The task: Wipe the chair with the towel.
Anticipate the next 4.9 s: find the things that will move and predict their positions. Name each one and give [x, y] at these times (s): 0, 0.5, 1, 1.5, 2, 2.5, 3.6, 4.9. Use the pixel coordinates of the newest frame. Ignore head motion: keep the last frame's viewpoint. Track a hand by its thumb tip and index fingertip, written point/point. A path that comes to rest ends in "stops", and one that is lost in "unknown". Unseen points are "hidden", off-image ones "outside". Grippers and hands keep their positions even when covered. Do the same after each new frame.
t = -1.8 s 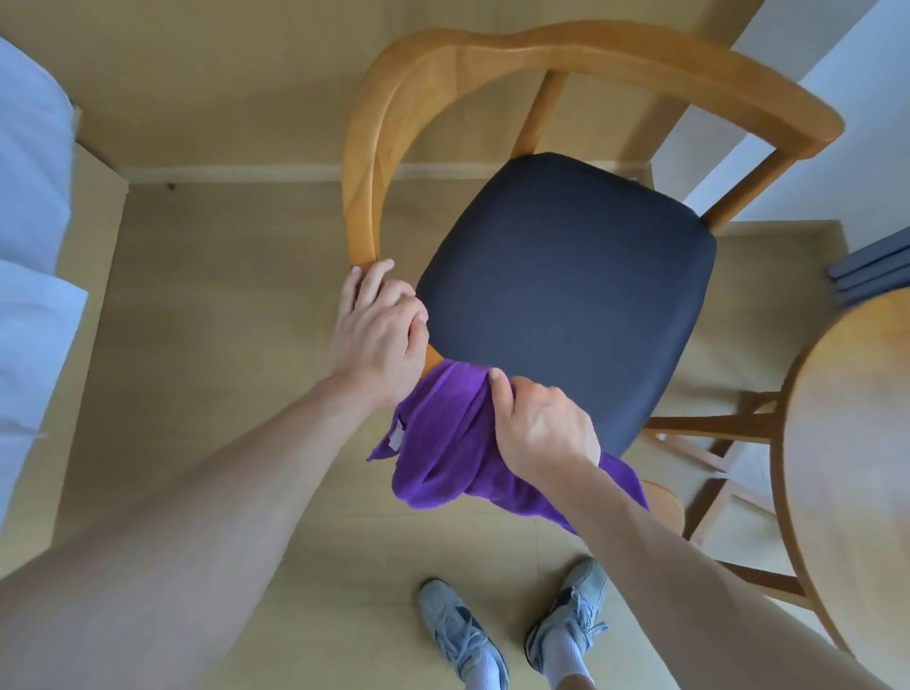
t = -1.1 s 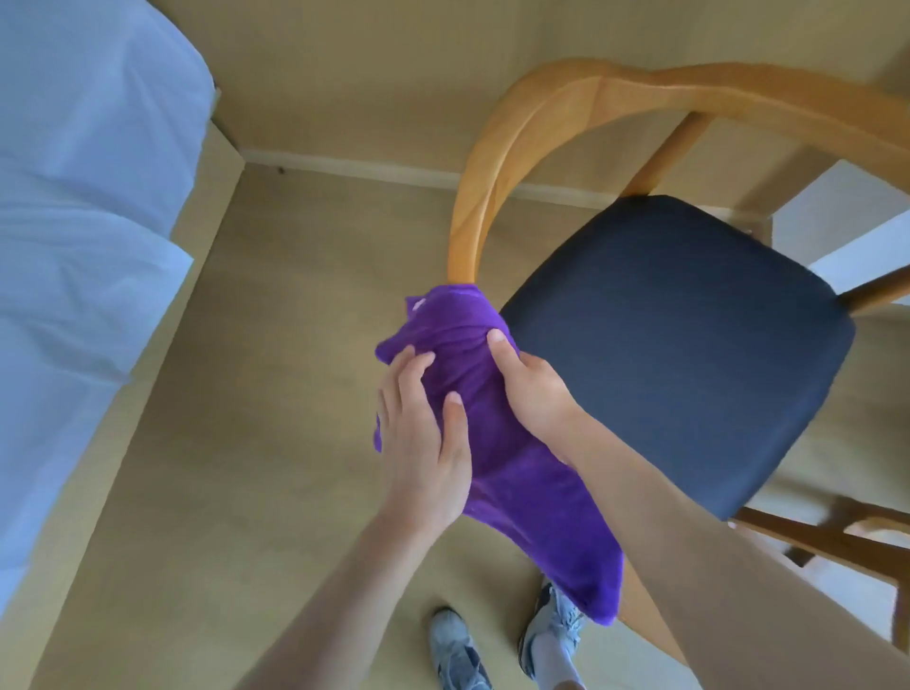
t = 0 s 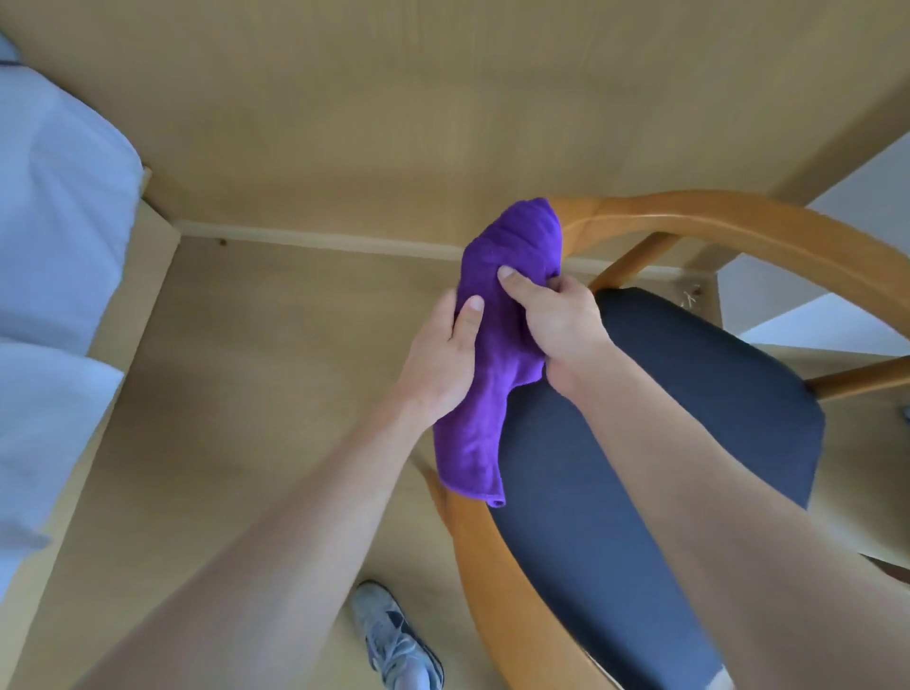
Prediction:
purple towel: [498, 341] [506, 320] [537, 280] [555, 264] [514, 287] [492, 336] [521, 283] [645, 239]
left hand: [475, 297]/[487, 287] [492, 274]/[508, 252] [556, 207]/[575, 205] [593, 196]/[599, 206] [519, 248]/[533, 207] [448, 390]/[460, 329] [543, 225]/[562, 214] [691, 205]/[713, 196]
right hand: [494, 271]/[515, 286] [503, 232]/[513, 263] [569, 183]/[565, 232] [607, 184]/[606, 233] [545, 251]/[525, 295] [484, 439]/[491, 396] [511, 361]/[541, 323] [794, 198]/[787, 220]

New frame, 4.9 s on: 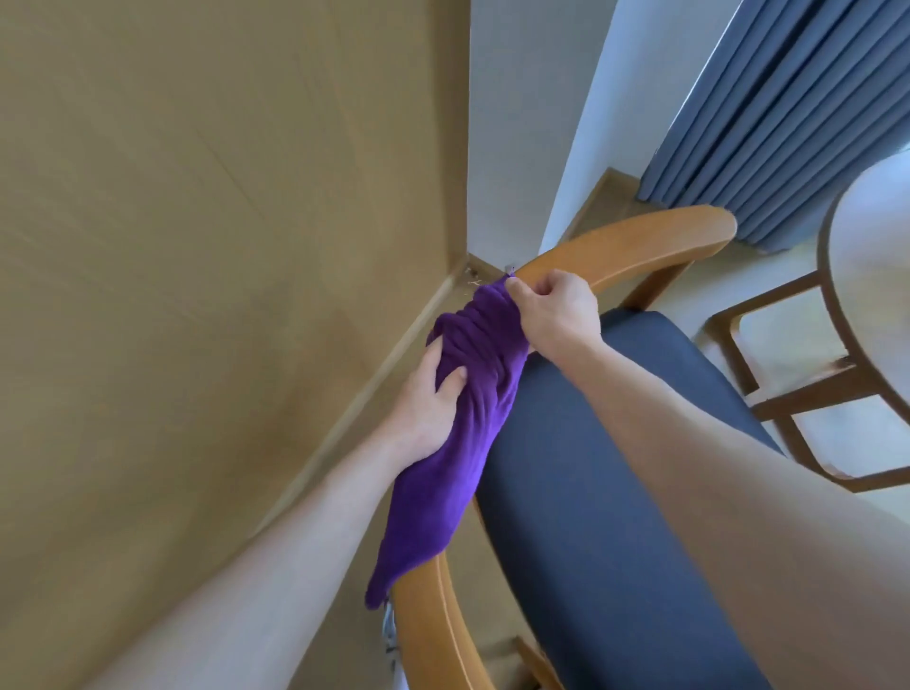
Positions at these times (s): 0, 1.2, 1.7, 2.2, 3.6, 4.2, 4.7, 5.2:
purple towel: [466, 420] [604, 284] [658, 266] [581, 295] [448, 480] [456, 650] outside outside
left hand: [461, 361]/[459, 325] [647, 227]/[655, 220] [717, 202]/[696, 224] [617, 239]/[615, 242] [434, 422]/[439, 404] [393, 618]/[414, 559] unknown
right hand: [511, 276]/[530, 300] [726, 208]/[704, 213] [734, 203]/[717, 219] [645, 210]/[695, 184] [431, 391]/[428, 368] [407, 520]/[383, 480] outside/[451, 600] outside

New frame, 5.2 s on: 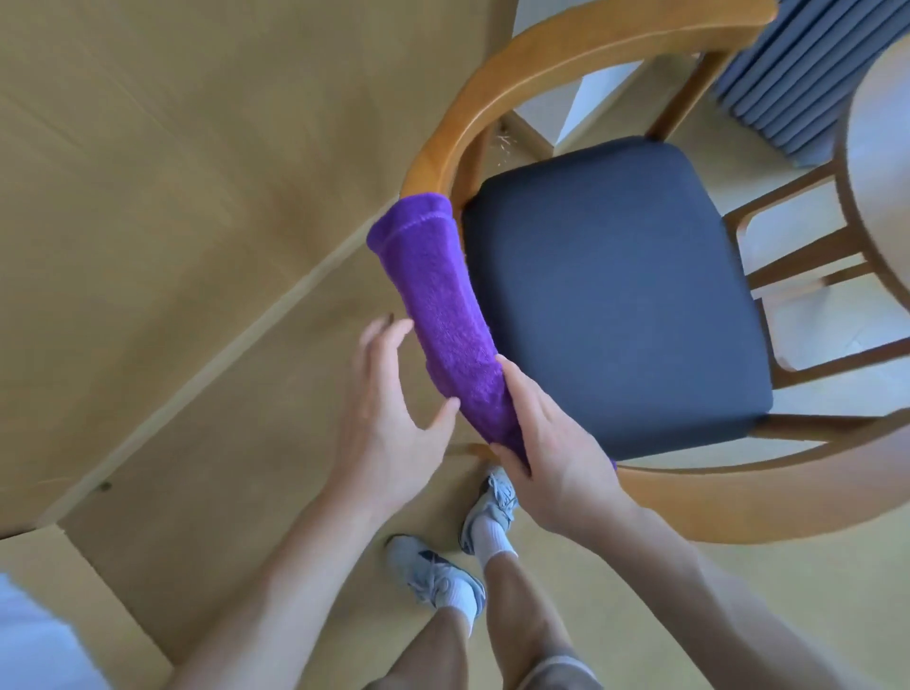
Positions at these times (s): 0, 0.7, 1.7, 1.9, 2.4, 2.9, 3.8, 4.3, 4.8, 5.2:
purple towel: [458, 327] [650, 489] [855, 499] [808, 496] [671, 352] [629, 258] [624, 205] [634, 192] [640, 194] [585, 194]
left hand: [452, 401]/[414, 332] [623, 518]/[586, 458] [907, 469]/[835, 461] [847, 478]/[759, 461] [669, 289]/[652, 276] [556, 272]/[567, 193] [542, 295]/[549, 208] [536, 297]/[558, 194] [531, 297]/[554, 198] [531, 296]/[545, 211]
right hand: [498, 447]/[496, 363] [681, 537]/[680, 459] outside/[886, 389] [851, 434]/[824, 433] [732, 277]/[738, 300] [583, 252]/[636, 221] [596, 223]/[592, 198] [634, 185]/[633, 160] [651, 171]/[646, 142] [588, 199]/[569, 168]

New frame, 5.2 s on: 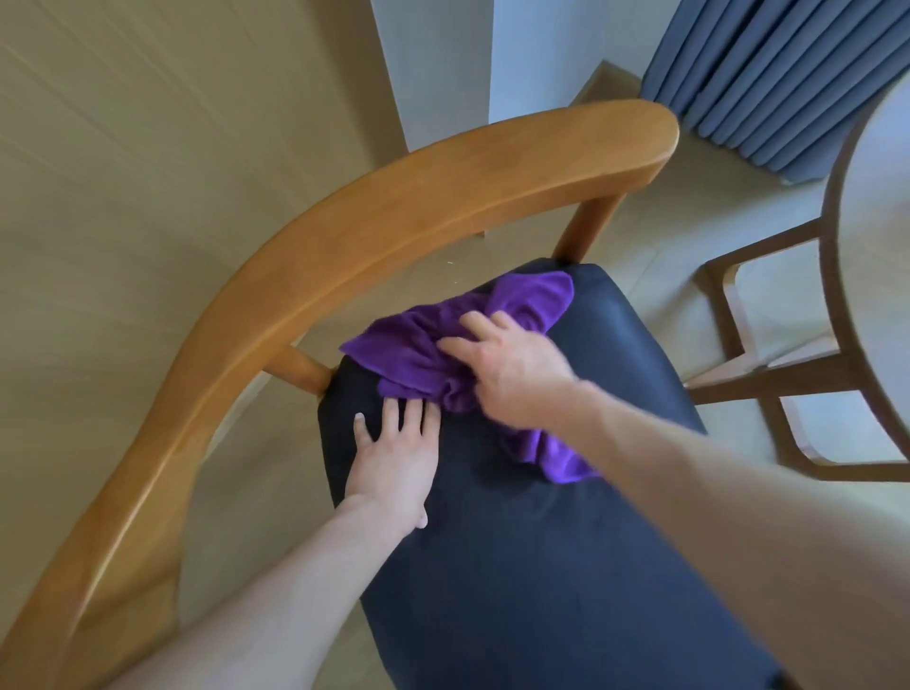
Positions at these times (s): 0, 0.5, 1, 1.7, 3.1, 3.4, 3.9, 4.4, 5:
purple towel: [469, 367] [588, 349] [582, 345] [615, 374] [681, 430] [637, 364] [695, 441] [731, 545] [774, 615]
left hand: [417, 519]/[424, 390] [419, 515]/[426, 384] [500, 458]/[483, 327] [496, 456]/[480, 327] [545, 448]/[547, 328] [573, 477]/[571, 342] [572, 473]/[578, 341] [582, 479]/[610, 385] [615, 543]/[613, 409]
right hand: [473, 375]/[442, 333] [608, 322]/[606, 291] [563, 318]/[549, 269] [614, 323]/[630, 327] [642, 385]/[643, 365] [603, 382]/[606, 338] [678, 414]/[679, 367] [696, 524]/[698, 490] [761, 572]/[768, 562]

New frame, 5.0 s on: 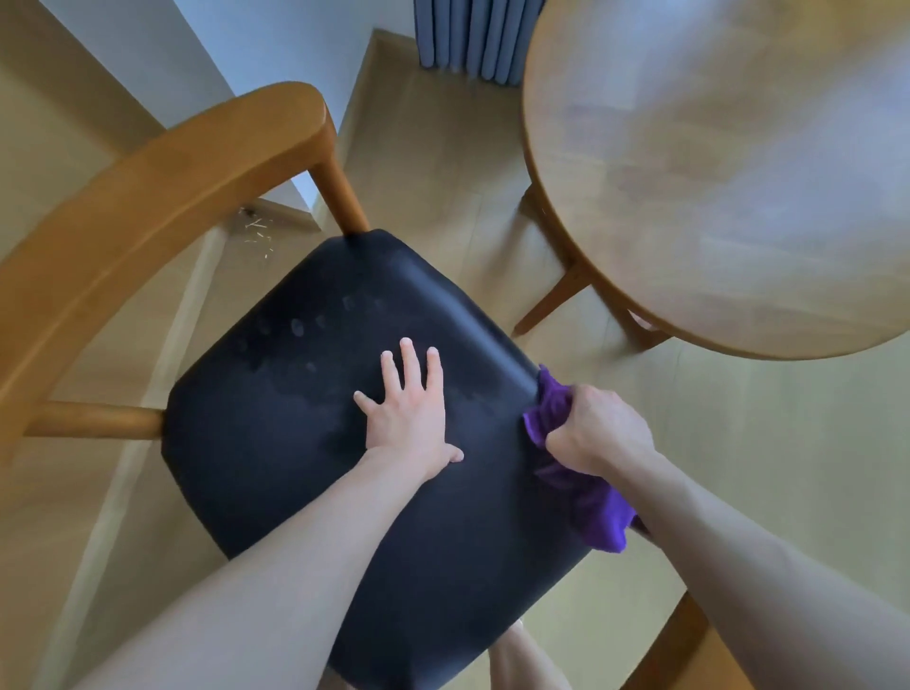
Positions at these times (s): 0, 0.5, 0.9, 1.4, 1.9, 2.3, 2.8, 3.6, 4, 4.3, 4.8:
purple towel: [576, 458] [593, 484] [538, 471] [534, 540] [539, 508] [504, 483] [555, 533] [536, 549] [538, 561] [545, 546] [543, 537]
left hand: [463, 455]/[426, 347] [431, 458]/[462, 338] [434, 456]/[465, 337] [430, 457]/[466, 336] [432, 455]/[469, 338] [432, 425]/[468, 337] [451, 498]/[540, 425] [453, 492]/[543, 422] [454, 495]/[546, 424] [454, 495]/[546, 426] [453, 496]/[528, 405]
right hand: [558, 431]/[567, 421] [545, 487]/[584, 467] [478, 444]/[524, 392] [486, 515]/[520, 494] [464, 484]/[514, 442] [423, 454]/[457, 398] [512, 502]/[570, 491] [532, 520]/[592, 511] [508, 546]/[573, 519] [499, 501]/[561, 465] [468, 491]/[533, 442]

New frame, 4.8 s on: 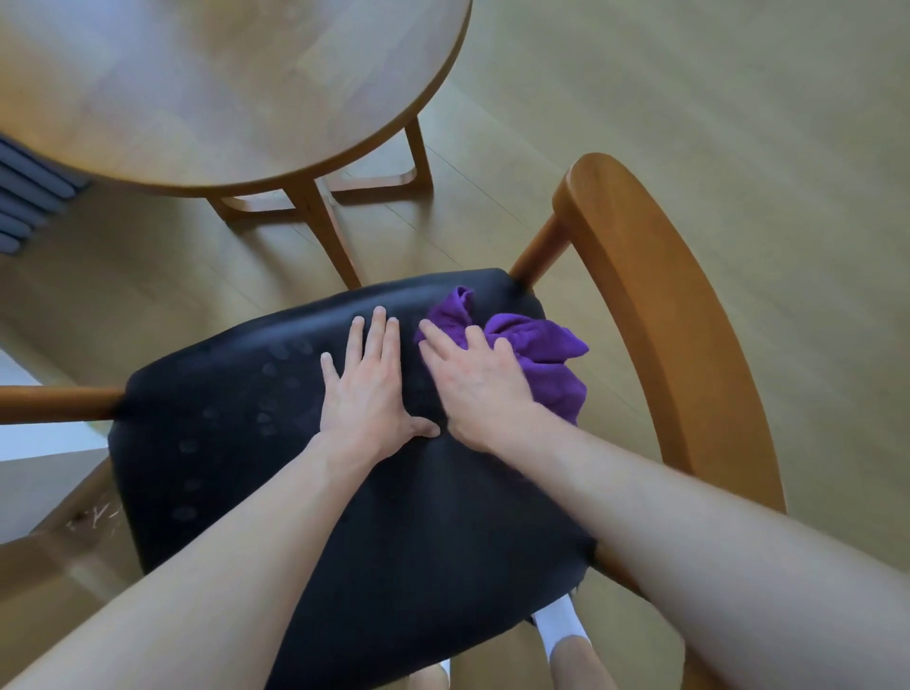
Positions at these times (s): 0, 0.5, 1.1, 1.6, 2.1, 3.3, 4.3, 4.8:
purple towel: [512, 359] [525, 363] [506, 353] [479, 356] [425, 370] [332, 458] [455, 420] [499, 363]
left hand: [440, 425]/[388, 313] [438, 433]/[397, 343] [416, 452]/[383, 342] [310, 464]/[236, 368] [306, 465]/[226, 370] [273, 505]/[193, 413] [382, 478]/[357, 365] [404, 473]/[390, 358]
right hand: [444, 409]/[426, 326] [491, 380]/[480, 306] [457, 379]/[424, 316] [412, 364]/[413, 284] [337, 405]/[338, 322] [275, 443]/[254, 422] [384, 492]/[392, 404] [432, 397]/[451, 332]

